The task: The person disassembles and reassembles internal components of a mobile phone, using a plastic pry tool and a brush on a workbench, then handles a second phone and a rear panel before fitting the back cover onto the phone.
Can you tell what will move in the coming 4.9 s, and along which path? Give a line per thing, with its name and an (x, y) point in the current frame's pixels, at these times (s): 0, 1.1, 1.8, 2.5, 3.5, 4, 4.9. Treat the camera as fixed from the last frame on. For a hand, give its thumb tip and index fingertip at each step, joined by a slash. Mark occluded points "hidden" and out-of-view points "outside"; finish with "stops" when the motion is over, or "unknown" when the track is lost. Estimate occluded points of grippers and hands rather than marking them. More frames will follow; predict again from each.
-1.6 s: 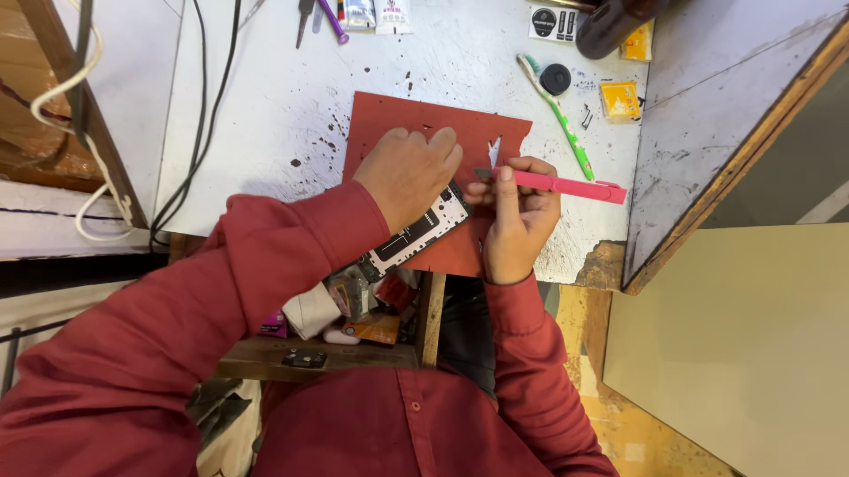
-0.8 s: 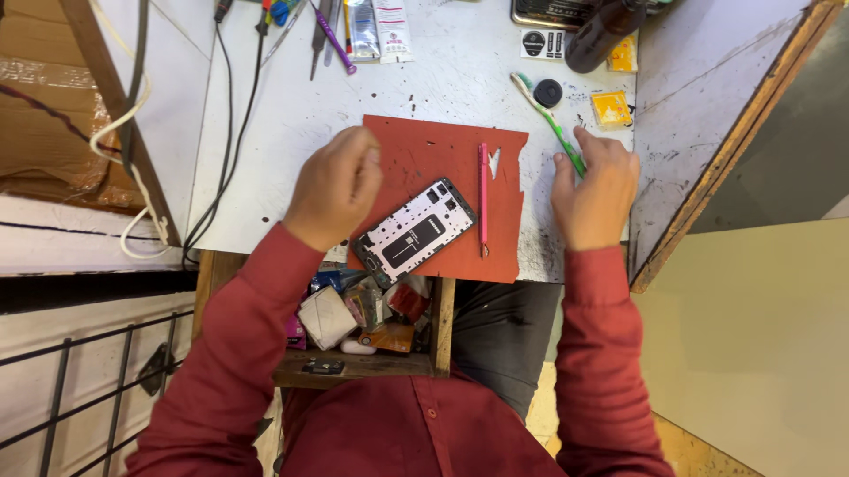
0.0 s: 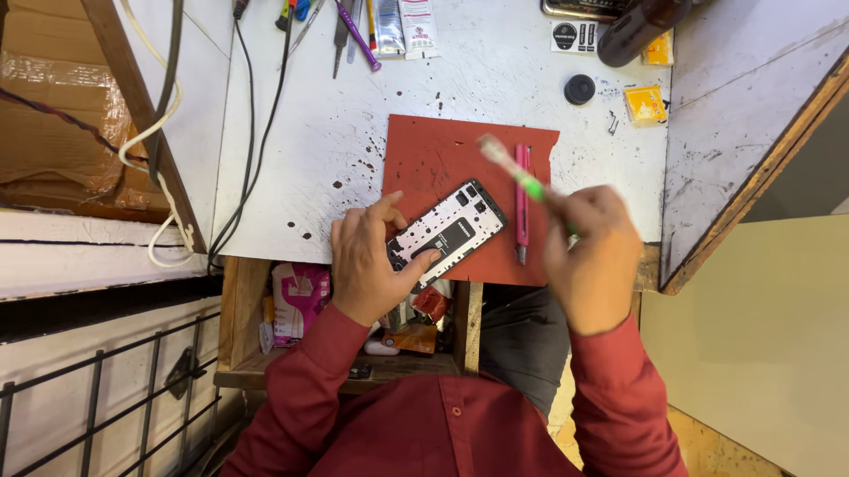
pink utility knife: (521, 203) (521, 203) (510, 220) (595, 226) (583, 194) (533, 196) (532, 198)
green and white toothbrush: (528, 183) (580, 181) (575, 170) stops
opened phone with white inner frame: (446, 233) (435, 256) (435, 256) (458, 233) (455, 266) (447, 272) (449, 263)
left hand: (430, 253)/(397, 196) (437, 300)/(421, 313) (515, 435)/(509, 426) (475, 263)/(441, 198) (462, 225)/(467, 243) (462, 228)/(464, 232) (460, 224)/(454, 226)
right hand: (558, 214)/(550, 197) (593, 220)/(591, 202) (508, 256)/(522, 229) (558, 239)/(558, 219) (558, 210)/(559, 203) (485, 219)/(503, 200) (484, 207)/(504, 201)

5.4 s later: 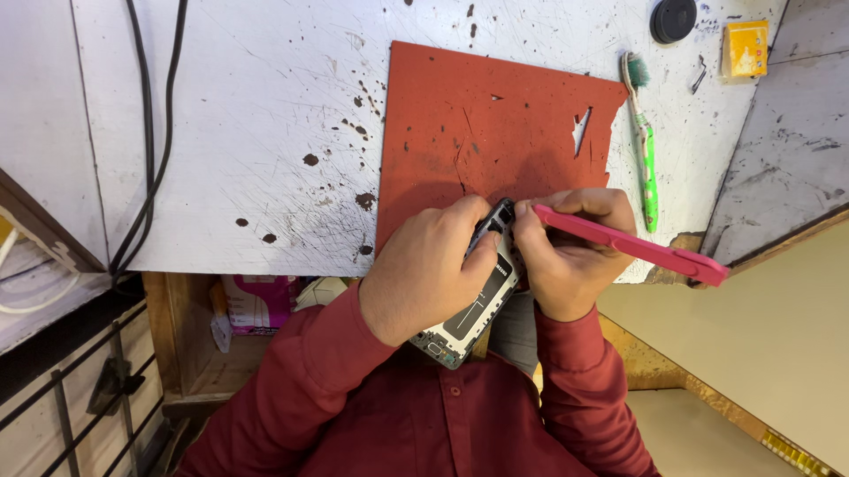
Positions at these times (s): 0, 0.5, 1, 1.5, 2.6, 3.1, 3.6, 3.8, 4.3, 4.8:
pink utility knife: (621, 242) (647, 251) (597, 234) (544, 210) (544, 214) (544, 208) (543, 215) (550, 212) (547, 217) (544, 217)
opened phone with white inner frame: (472, 291) (490, 269) (497, 220) (469, 187) (467, 179) stops
left hand: (492, 236)/(481, 228) (486, 231)/(481, 209) (438, 216)/(421, 156) (434, 221)/(420, 194) (432, 215)/(410, 199) stops
right hand: (526, 206)/(560, 212) (543, 213)/(591, 213) (502, 218)/(540, 209) (452, 211)/(475, 199) (448, 205)/(475, 197) (450, 203)/(477, 195) (449, 202)/(475, 194) (456, 190)/(483, 190) (457, 190)/(481, 190) (446, 198)/(476, 193)

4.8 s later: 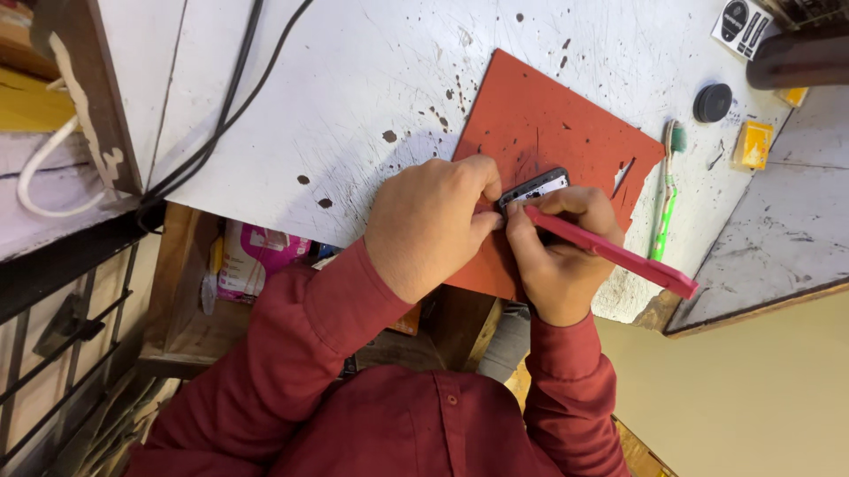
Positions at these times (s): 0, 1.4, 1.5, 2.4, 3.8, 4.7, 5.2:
pink utility knife: (606, 249) (606, 248) (608, 249) (610, 238) (616, 240) (620, 244) (648, 235)
opened phone with white inner frame: (533, 191) (533, 187) (529, 192) (532, 190) (532, 185) (535, 188) (528, 228)
right hand: (512, 206)/(546, 210) (522, 200)/(550, 210) (519, 203)/(550, 210) (513, 203)/(556, 199) (526, 194)/(560, 201) (530, 196)/(563, 204) (538, 200)/(581, 202)

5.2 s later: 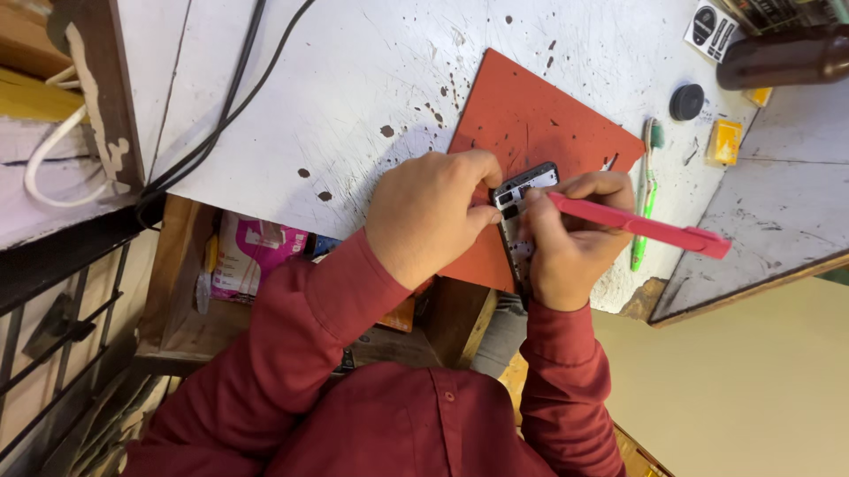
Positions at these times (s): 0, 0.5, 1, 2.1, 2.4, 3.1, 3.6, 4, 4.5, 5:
pink utility knife: (633, 223) (615, 214) (611, 224) (605, 225) (608, 227) (611, 230) (636, 247) (647, 259) (627, 262) (631, 264)
left hand: (498, 211)/(489, 189) (498, 204)/(485, 192) (501, 201)/(488, 189) (501, 198)/(487, 186) (500, 200)/(486, 188) (503, 204)/(491, 193) (510, 185)/(504, 162) (549, 153)/(529, 158) (533, 133)/(527, 127) (555, 203)/(551, 192)
right hand: (529, 193)/(569, 193) (517, 198)/(563, 184) (517, 190)/(549, 193) (517, 190)/(550, 193) (518, 188)/(550, 196) (530, 186)/(560, 200) (575, 205)/(592, 197) (607, 224)/(620, 213) (592, 231)/(598, 219) (593, 243)/(595, 226)

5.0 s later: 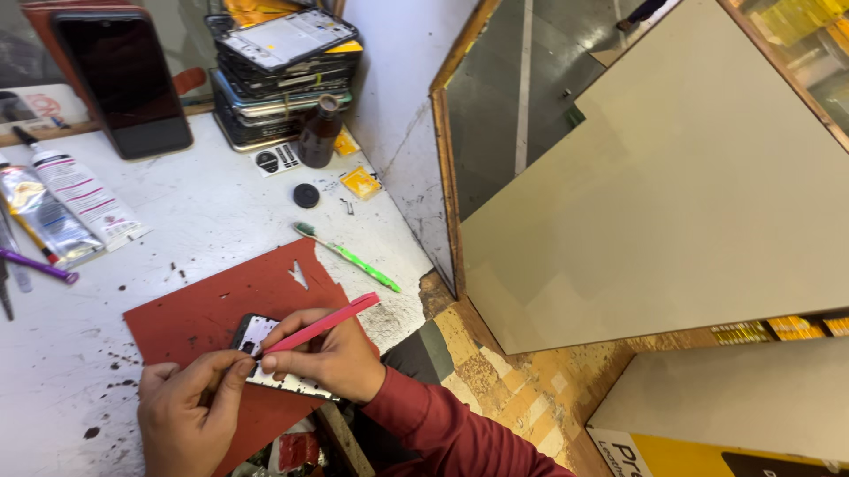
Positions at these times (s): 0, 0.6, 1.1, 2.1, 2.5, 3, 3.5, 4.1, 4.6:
pink utility knife: (317, 327) (301, 323) (283, 330) (289, 334) (286, 334) (295, 308) (316, 326) (264, 351) (240, 367)
opened phone with white inner frame: (285, 360) (285, 360) (269, 379) (268, 381) (264, 384) (284, 377) (284, 372) (284, 372) (270, 358)
left hand: (248, 362)/(241, 359) (161, 383)/(158, 376) (208, 390)/(190, 376) (219, 385)/(182, 359) (216, 388)/(178, 361) (218, 382)/(198, 374) (156, 380)/(166, 380) (187, 380)/(191, 384) (221, 378)/(204, 371)
right hand: (270, 361)/(269, 347) (247, 372)/(253, 355) (233, 374)/(241, 359) (233, 364)/(242, 358) (232, 371)/(241, 363) (250, 332)/(254, 319) (273, 336)/(276, 307) (282, 357)/(253, 338) (261, 373)/(237, 364)

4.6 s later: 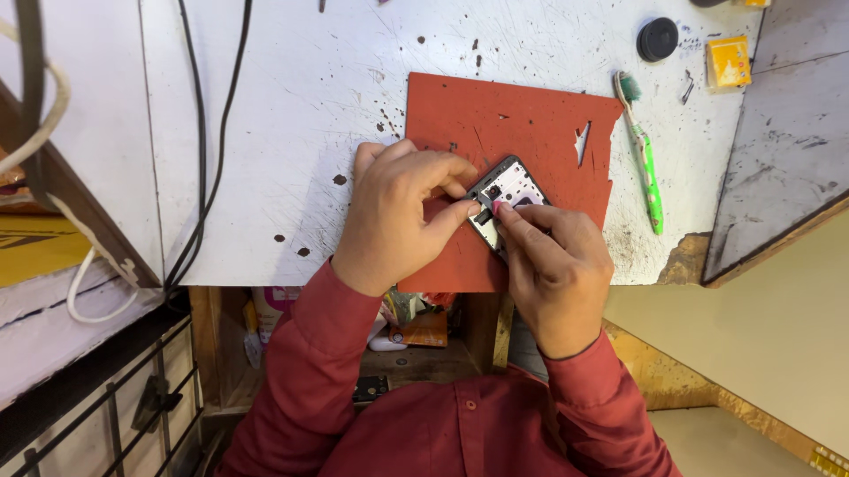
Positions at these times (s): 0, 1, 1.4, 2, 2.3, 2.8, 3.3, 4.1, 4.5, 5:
left hand: (475, 202)/(470, 182) (483, 199)/(469, 190) (482, 203)/(471, 191) (481, 196)/(470, 184) (481, 201)/(470, 187) (479, 194)/(468, 187) (481, 192)/(470, 185) (479, 192)/(464, 188) (482, 194)/(465, 196) (477, 199)/(461, 197)
right hand: (508, 228)/(502, 205) (501, 221)/(502, 219) (503, 222)/(499, 216) (499, 219)/(496, 214) (505, 222)/(495, 212) (498, 218)/(493, 216) (496, 214)/(495, 218) (494, 214)/(492, 215) (496, 215)/(495, 218) (491, 220)/(489, 218)

